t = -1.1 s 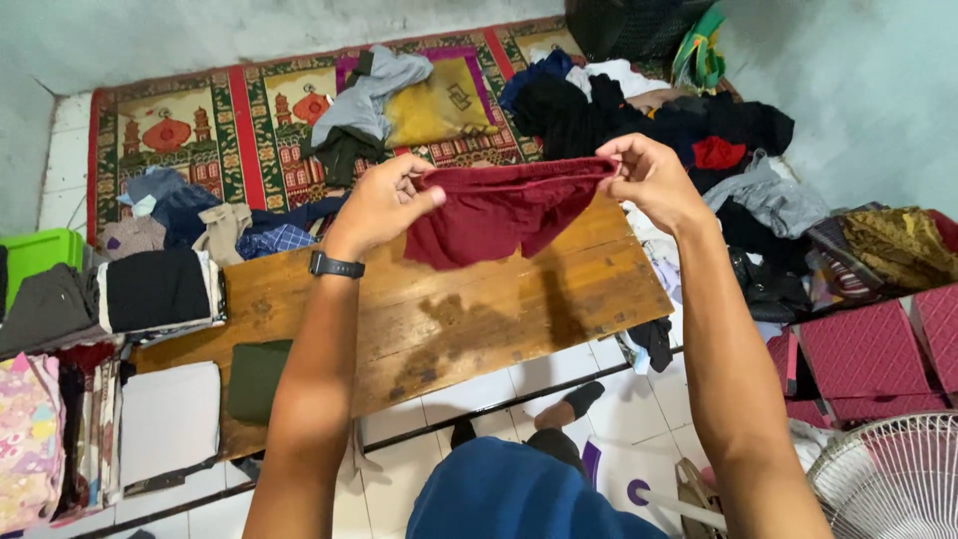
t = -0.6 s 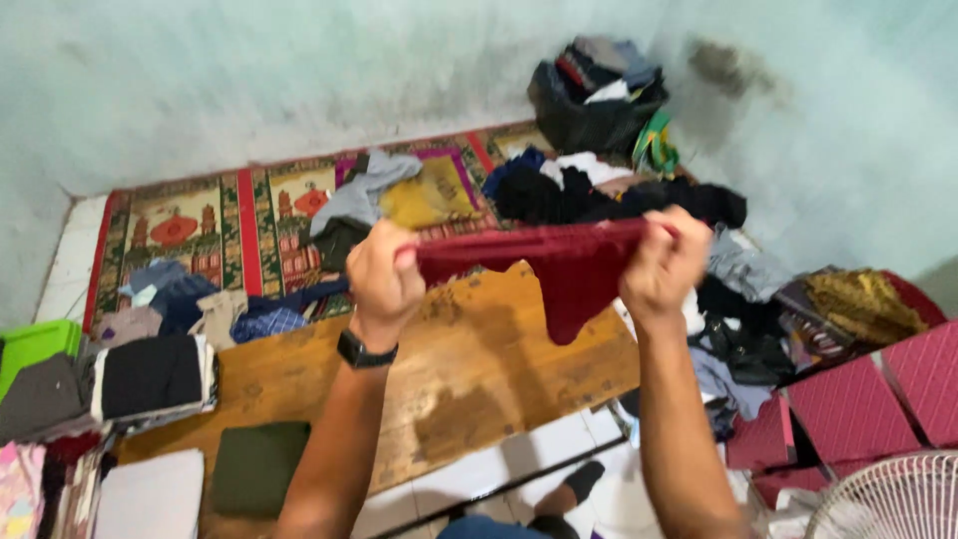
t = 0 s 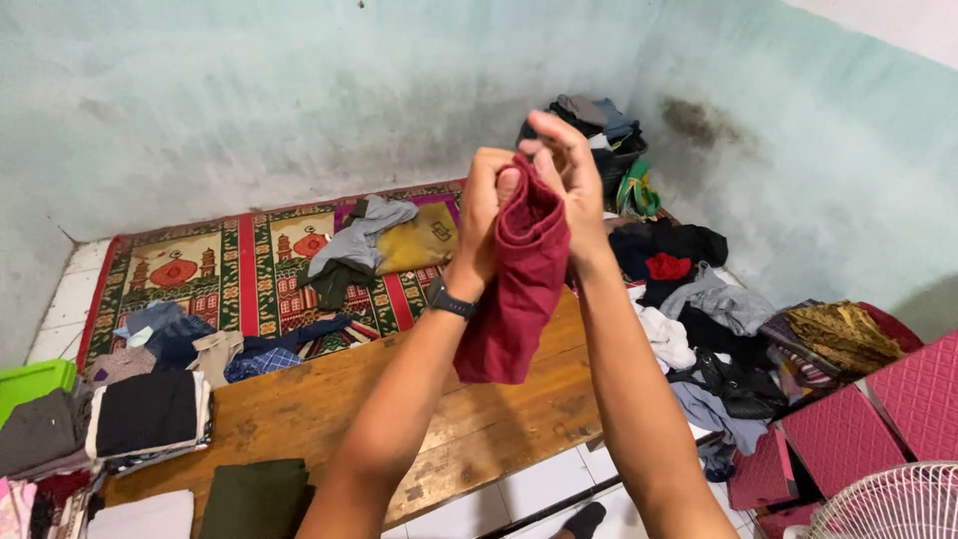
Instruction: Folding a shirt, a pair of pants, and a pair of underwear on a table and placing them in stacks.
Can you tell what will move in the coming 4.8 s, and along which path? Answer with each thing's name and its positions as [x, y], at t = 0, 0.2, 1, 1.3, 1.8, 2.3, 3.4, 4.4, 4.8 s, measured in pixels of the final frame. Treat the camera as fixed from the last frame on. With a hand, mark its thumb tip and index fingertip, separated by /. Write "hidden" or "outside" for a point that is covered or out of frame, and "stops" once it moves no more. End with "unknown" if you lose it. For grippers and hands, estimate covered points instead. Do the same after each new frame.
dark red underwear: [516, 277] [509, 259] [495, 260] [471, 288] [536, 319] [594, 334] [507, 371] [507, 392] [508, 347]
left hand: [515, 174]/[517, 167] [504, 166]/[492, 165] [498, 228]/[482, 227] [486, 238]/[474, 238] [508, 333]/[511, 307] [548, 339]/[546, 330] [472, 411]/[452, 411] [465, 416]/[445, 398] [459, 392]/[452, 380]
right hand: [552, 152]/[539, 128] [556, 220]/[542, 205] [540, 236]/[539, 224] [522, 276]/[513, 261] [588, 313]/[591, 303] [618, 282]/[622, 274] [561, 370]/[565, 356] [540, 365]/[532, 348] [557, 332]/[555, 325]

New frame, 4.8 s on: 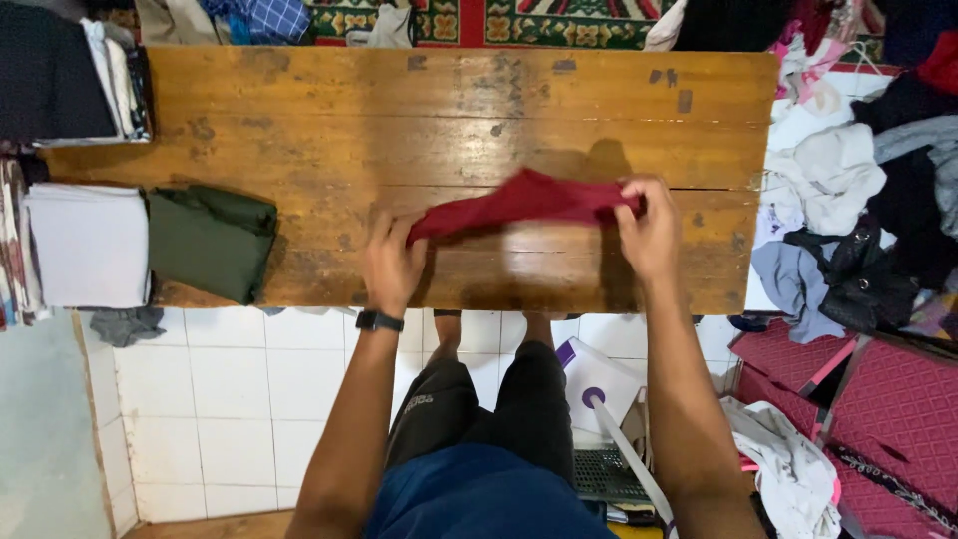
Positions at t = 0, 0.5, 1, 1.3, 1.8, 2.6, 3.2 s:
dark red underwear: [524, 202] [544, 242] [532, 242] [510, 239] [518, 239] [469, 287] [319, 415]
left hand: [423, 243]/[417, 219] [454, 293]/[449, 266] [552, 294]/[543, 264] [512, 257]/[493, 243] [520, 263]/[501, 235] [467, 276]/[473, 268] [306, 460]/[305, 378]
right hand: [618, 208]/[622, 197] [600, 279]/[628, 259] [576, 271]/[585, 265] [526, 297]/[523, 285] [546, 264]/[556, 260] [479, 283]/[485, 266] [333, 367]/[320, 338]

